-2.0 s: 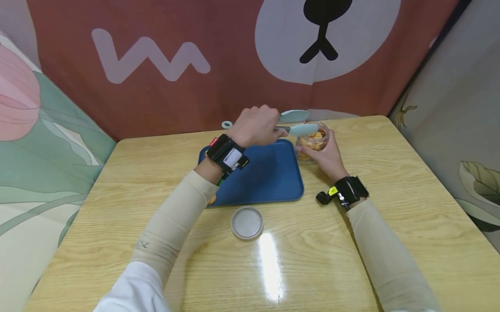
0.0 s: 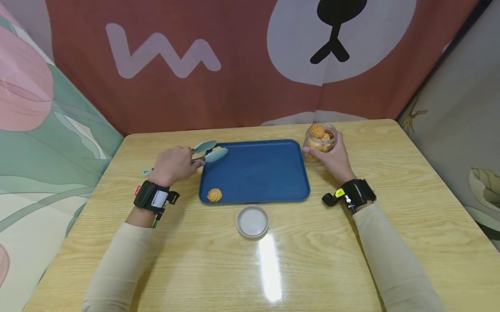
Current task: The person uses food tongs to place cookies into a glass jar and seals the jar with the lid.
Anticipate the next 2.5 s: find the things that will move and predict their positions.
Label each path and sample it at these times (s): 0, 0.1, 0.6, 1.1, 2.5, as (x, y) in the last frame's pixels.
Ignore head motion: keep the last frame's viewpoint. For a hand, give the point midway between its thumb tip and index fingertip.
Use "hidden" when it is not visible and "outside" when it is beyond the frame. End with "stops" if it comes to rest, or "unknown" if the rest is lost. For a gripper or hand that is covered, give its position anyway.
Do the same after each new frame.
metal tongs with light blue tips: (192, 157) (192, 157) (192, 158) (193, 157) (238, 134)
golden swirl cookie: (216, 149) (216, 149) (218, 148) (220, 148) (271, 126)
left hand: (198, 168) (198, 167) (198, 165) (199, 162) (243, 137)

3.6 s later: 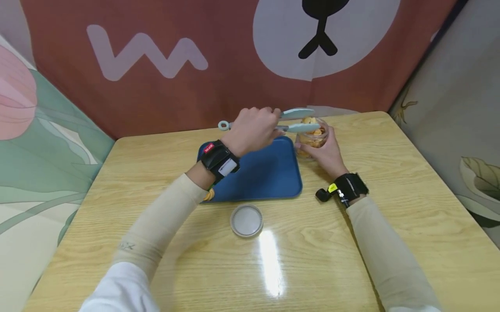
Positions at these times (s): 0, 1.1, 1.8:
metal tongs with light blue tips: (275, 123) (275, 121) (228, 133)
left hand: (281, 127) (279, 125) (238, 134)

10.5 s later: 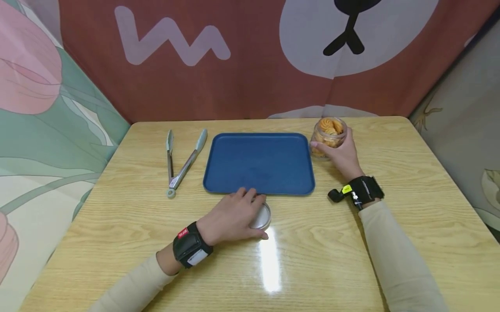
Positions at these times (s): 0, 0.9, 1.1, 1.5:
glass cookie jar: (328, 137) (328, 137) (328, 137) (306, 134)
round white jar lid: (257, 214) (262, 188) (263, 175) (268, 136)
left hand: (269, 218) (274, 193) (270, 182) (277, 134)

